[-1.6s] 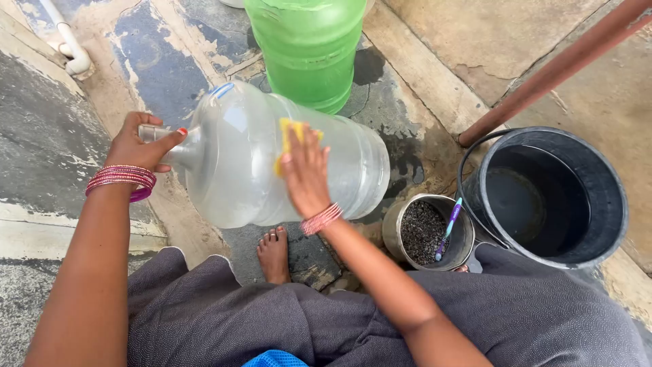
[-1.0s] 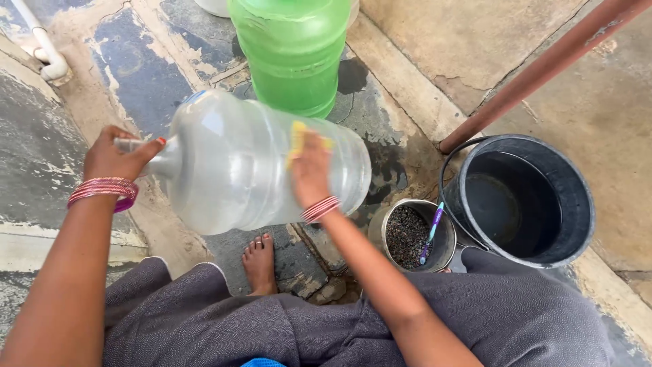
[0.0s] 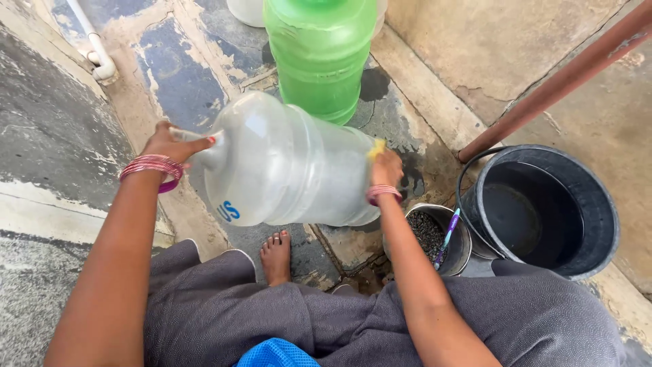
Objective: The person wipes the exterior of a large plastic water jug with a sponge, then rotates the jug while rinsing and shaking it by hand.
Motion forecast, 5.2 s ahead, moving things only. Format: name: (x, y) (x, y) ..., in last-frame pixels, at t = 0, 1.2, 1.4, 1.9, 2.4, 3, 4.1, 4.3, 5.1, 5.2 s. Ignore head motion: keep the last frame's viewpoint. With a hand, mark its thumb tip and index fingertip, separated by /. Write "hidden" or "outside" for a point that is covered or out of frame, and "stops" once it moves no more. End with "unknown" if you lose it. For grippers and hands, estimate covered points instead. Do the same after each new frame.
clear plastic water jug: (287, 165) (298, 168) (302, 165) (304, 162) (288, 172) (295, 165) (300, 156) (301, 152) (299, 157) (299, 161)
yellow sponge: (377, 150) (333, 116) (284, 187) (284, 147) (284, 122) (311, 119) (324, 137) (301, 205) (309, 187) (332, 149)
left hand: (215, 145)/(170, 126) (233, 136)/(207, 119) (240, 129)/(216, 114) (244, 118)/(221, 110) (245, 128)/(226, 120) (232, 128)/(217, 119) (216, 123)/(204, 119) (216, 124)/(205, 124) (221, 126)/(207, 124) (219, 130)/(206, 127)
right hand: (381, 150)/(384, 147) (329, 121)/(324, 105) (262, 221)/(267, 181) (274, 189)/(272, 152) (266, 149)/(275, 108) (309, 130)/(318, 96) (330, 138)/(327, 116) (287, 225)/(306, 194) (303, 198)/(325, 157) (332, 160)/(344, 131)

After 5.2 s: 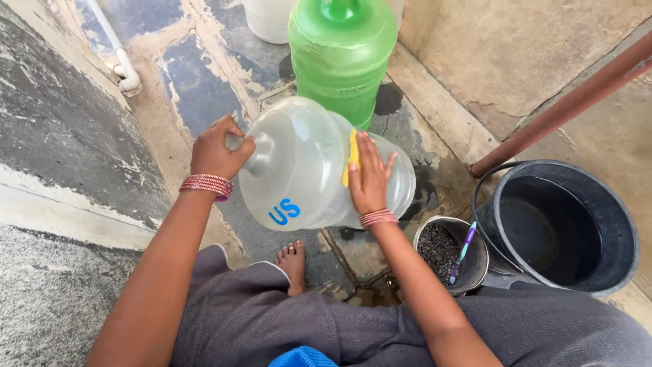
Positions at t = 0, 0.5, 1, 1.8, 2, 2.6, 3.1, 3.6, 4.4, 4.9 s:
clear plastic water jug: (322, 168) (322, 168) (316, 161) (305, 164) (302, 165) (306, 161) (311, 156) (301, 159) (309, 162) (311, 161)
yellow sponge: (352, 157) (351, 173) (349, 149) (401, 165) (387, 149) (395, 162) (339, 147) (397, 180) (328, 145) (402, 181)
left hand: (250, 139)/(237, 137) (247, 141)/(236, 138) (234, 141)/(222, 138) (221, 145)/(207, 149) (221, 139)/(200, 144) (230, 141)/(209, 133) (235, 139)/(214, 132) (216, 143)/(198, 138) (231, 136)/(199, 135) (231, 136)/(212, 134)
right hand: (353, 167)/(364, 140) (356, 177)/(364, 152) (341, 167)/(351, 141) (409, 162)/(399, 168) (385, 151)/(394, 146) (397, 166)/(403, 155) (343, 153)/(350, 131) (399, 173)/(384, 173) (322, 155)/(331, 134) (408, 180)/(402, 180)

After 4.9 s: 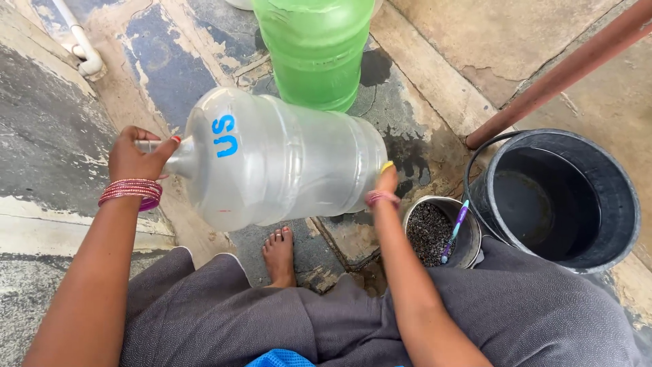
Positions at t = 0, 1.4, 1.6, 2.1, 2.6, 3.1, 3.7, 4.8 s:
clear plastic water jug: (277, 160) (272, 163) (274, 173) (270, 176) (273, 179) (276, 177) (268, 168) (269, 164)
yellow sponge: (387, 166) (299, 135) (280, 117) (294, 121) (273, 121) (230, 207) (291, 207) (381, 154)
left hand: (177, 142)/(156, 141) (177, 146)/(161, 141) (185, 143)/(166, 142) (191, 148)/(169, 142) (193, 148)/(172, 140) (189, 145)/(171, 138) (172, 147)/(155, 147) (170, 145)/(156, 148)
right hand: (393, 165)/(387, 165) (299, 145)/(305, 112) (264, 140)/(271, 105) (298, 128)/(296, 103) (270, 143)/(271, 113) (243, 251)/(215, 217) (272, 230)/(290, 197) (383, 154)/(382, 150)

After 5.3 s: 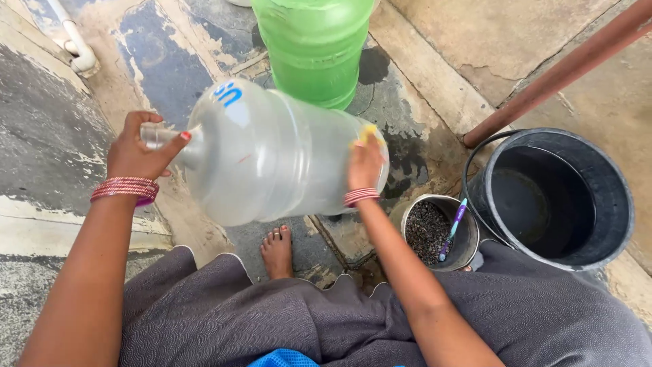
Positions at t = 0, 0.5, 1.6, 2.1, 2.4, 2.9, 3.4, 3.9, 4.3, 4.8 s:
clear plastic water jug: (280, 155) (274, 150) (252, 156) (243, 144) (244, 140) (248, 141) (256, 141) (253, 148) stops
yellow sponge: (366, 136) (368, 168) (342, 180) (323, 136) (328, 130) (337, 123) (345, 182) (346, 167) (347, 159) (348, 149)
left hand: (187, 140)/(157, 124) (184, 135)/(151, 122) (298, 143)/(284, 115) (309, 135)/(309, 116) (305, 129)/(308, 114) (305, 130)/(310, 116) (309, 132)/(316, 121) (306, 128)/(314, 122) stops
right hand: (357, 144)/(371, 133) (351, 184)/(371, 164) (317, 176)/(346, 169) (331, 143)/(331, 128) (338, 137)/(335, 128) (344, 122)/(334, 115) (350, 179)/(336, 174) (348, 171)/(343, 161) (335, 190)/(333, 180) (362, 138)/(331, 138)

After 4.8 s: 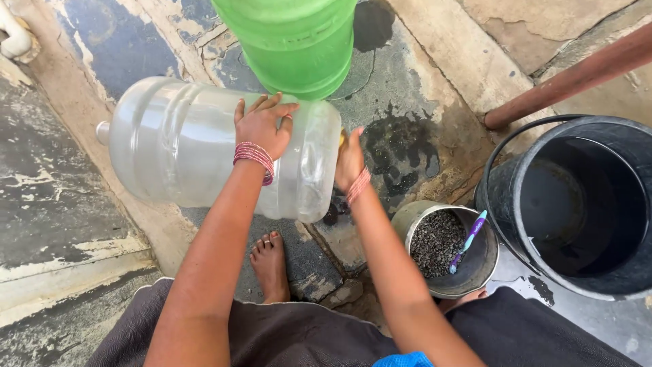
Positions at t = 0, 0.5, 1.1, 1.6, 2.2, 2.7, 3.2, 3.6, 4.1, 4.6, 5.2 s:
clear plastic water jug: (222, 149) (221, 145) (230, 143) (223, 180) (232, 137) (224, 144) (229, 143) (226, 150) (230, 152) (240, 182) (312, 164)
yellow sponge: (342, 141) (336, 174) (316, 205) (313, 191) (309, 171) (305, 194) (301, 217) (339, 126) (309, 165) (352, 135) (403, 134)
left hand: (286, 120)/(296, 109) (288, 116)/(296, 106) (295, 118)/(304, 105) (270, 218)/(281, 189) (280, 152)/(275, 126) (279, 154)/(277, 121) (271, 154)/(280, 126) (270, 151)/(280, 124) (297, 141)/(295, 123) (206, 160)/(172, 148) (296, 146)/(300, 124)
right hand: (358, 129)/(322, 126) (324, 191)/(339, 168) (301, 217)/(298, 194) (331, 141)/(322, 148) (287, 208)/(281, 185) (346, 132)/(343, 133) (293, 224)/(288, 203) (335, 109)/(326, 106) (290, 210)/(293, 171) (333, 156)/(353, 113) (371, 158)/(400, 140)

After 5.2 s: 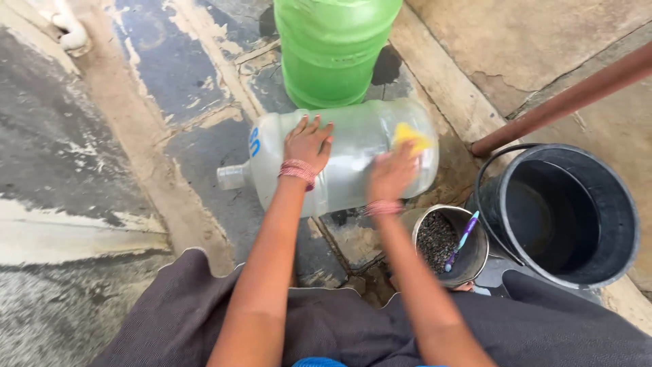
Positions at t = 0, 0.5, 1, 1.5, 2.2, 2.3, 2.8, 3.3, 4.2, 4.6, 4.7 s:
clear plastic water jug: (339, 156) (339, 156) (326, 165) (333, 156) (345, 162) (343, 161) (354, 156) (344, 146) (338, 155) (346, 156) (344, 151)
yellow sponge: (411, 139) (407, 122) (398, 113) (438, 140) (322, 164) (378, 144) (307, 140) (451, 150) (419, 132) (301, 163) (308, 160)
left hand: (330, 140)/(332, 124) (326, 123)/(326, 111) (293, 136)/(285, 120) (283, 169)/(242, 155) (297, 140)/(262, 127) (294, 138)/(260, 125) (293, 144)/(266, 125) (294, 164)/(250, 147) (291, 128)/(259, 114) (293, 132)/(261, 118) (291, 127)/(258, 111)
right hand: (383, 157)/(408, 143) (404, 135)/(416, 113) (391, 126)/(404, 106) (434, 140)/(436, 141) (324, 165)/(331, 156) (378, 157)/(381, 138) (288, 173)/(299, 141) (451, 145)/(440, 155) (403, 148)/(424, 126) (286, 209)/(290, 178) (306, 198)/(313, 164)

